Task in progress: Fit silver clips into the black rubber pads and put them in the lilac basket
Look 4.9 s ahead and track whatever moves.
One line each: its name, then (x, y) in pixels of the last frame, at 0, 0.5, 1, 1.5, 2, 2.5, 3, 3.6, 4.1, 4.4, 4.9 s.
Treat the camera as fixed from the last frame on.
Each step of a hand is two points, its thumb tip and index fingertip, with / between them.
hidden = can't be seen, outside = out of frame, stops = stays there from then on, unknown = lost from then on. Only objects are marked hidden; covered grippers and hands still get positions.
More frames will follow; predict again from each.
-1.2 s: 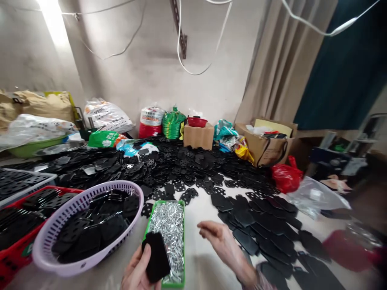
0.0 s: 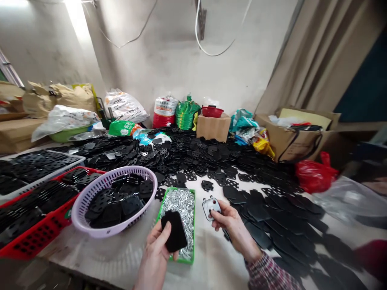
black rubber pad: (174, 231) (185, 230) (184, 234) (173, 231) (161, 229) (178, 235) (177, 235) (178, 237) (181, 236) (180, 238) (184, 244)
black perforated plate: (212, 209) (193, 224) (185, 232) hidden hidden hidden hidden hidden hidden hidden hidden
left hand: (172, 220)/(174, 219) (179, 222)/(184, 220) (186, 231)/(186, 220) (170, 222)/(173, 219) (160, 221)/(164, 216) (179, 228)/(180, 221) (180, 228)/(182, 221) (181, 230)/(183, 225) (184, 230)/(182, 224) (182, 231)/(183, 222) (181, 239)/(183, 218)
right hand: (210, 209)/(206, 207) (195, 223)/(193, 209) (191, 225)/(185, 217) (189, 219)/(184, 219) (182, 226)/(180, 232) (183, 216)/(183, 219) (188, 213)/(185, 214) (189, 217)/(186, 218) (189, 216)/(188, 220) (190, 219)/(186, 217) (192, 218)/(185, 202)

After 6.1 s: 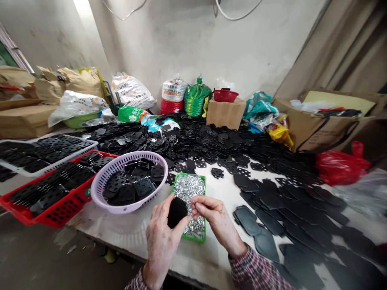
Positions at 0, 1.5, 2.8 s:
black rubber pad: (177, 213) (192, 234) (141, 216)
left hand: (186, 214)/(174, 195) (201, 237)/(191, 210) (153, 217)/(150, 194)
right hand: (196, 202)/(190, 201) (207, 226)/(198, 224) (150, 205)/(141, 201)

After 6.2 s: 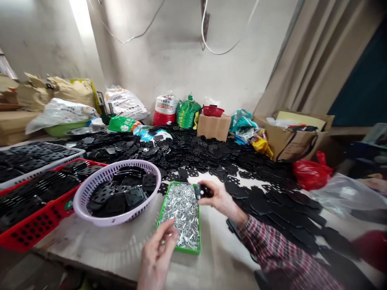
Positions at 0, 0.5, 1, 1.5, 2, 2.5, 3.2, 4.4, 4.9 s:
black perforated plate: (203, 192) (163, 226) (178, 231) (180, 231) (196, 238) (197, 232) (201, 219) (201, 236) (190, 235)
black rubber pad: hidden (238, 226) (238, 226) (239, 223) (236, 221) (199, 223) (202, 221) (204, 235) (191, 235)
left hand: (176, 233)/(173, 221) (163, 224)/(164, 217) (179, 226)/(176, 216) (176, 222)/(176, 216) (194, 228)/(192, 223) (196, 222)/(196, 222) (198, 220)/(186, 204) (196, 223)/(194, 218) (186, 225)/(186, 220)
right hand: (197, 205)/(196, 186) (189, 210)/(187, 213) (185, 222)/(180, 221) (239, 227)/(238, 218) (237, 220)/(235, 218) (208, 230)/(206, 231) (212, 223)/(209, 226) (206, 220)/(202, 216) (196, 214)/(192, 218)

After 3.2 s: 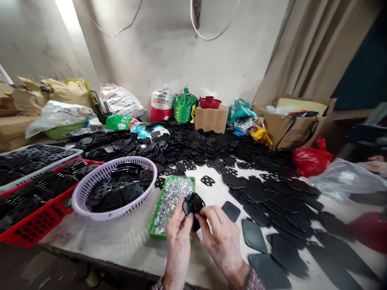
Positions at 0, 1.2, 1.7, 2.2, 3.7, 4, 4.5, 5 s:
black perforated plate: (195, 209) (194, 225) (183, 224) hidden hidden hidden hidden hidden
black rubber pad: (192, 211) (192, 224) (180, 224) (153, 222) (186, 225) (183, 226) (185, 231) (189, 233)
left hand: (192, 211)/(181, 196) (188, 213)/(188, 209) (178, 216)/(180, 211) (153, 215)/(152, 208) (185, 220)/(185, 211) (184, 221)/(183, 214) (181, 223)/(177, 212) (188, 223)/(191, 221)
right hand: (205, 212)/(203, 215) (198, 210)/(196, 206) (189, 205)/(186, 209) (181, 213)/(180, 218) (194, 204)/(193, 205) (192, 208)/(187, 209) (201, 212)/(187, 197) (201, 209)/(193, 190)

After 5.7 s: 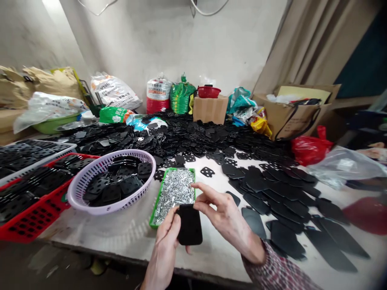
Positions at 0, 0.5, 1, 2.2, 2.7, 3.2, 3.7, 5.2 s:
black perforated plate: hidden hidden (173, 243) (161, 232) hidden hidden hidden hidden
black rubber pad: (189, 225) (193, 235) (174, 244) (159, 232) (170, 225) (166, 215) stops
small silver pin: hidden hidden hidden (177, 195) (177, 197) (172, 206) hidden hidden
left hand: (179, 213)/(181, 205) (179, 222)/(185, 214) (160, 231)/(177, 227) (150, 220)/(160, 209) (167, 215)/(166, 202) (175, 214)/(165, 198) (176, 212)/(164, 194) (175, 208)/(164, 194)
right hand: (197, 202)/(190, 192) (200, 217)/(191, 211) (179, 226)/(170, 210) (177, 194)/(176, 197) (179, 197)/(177, 193) (175, 207)/(171, 207) (177, 206)/(174, 196) (173, 197)/(170, 186)

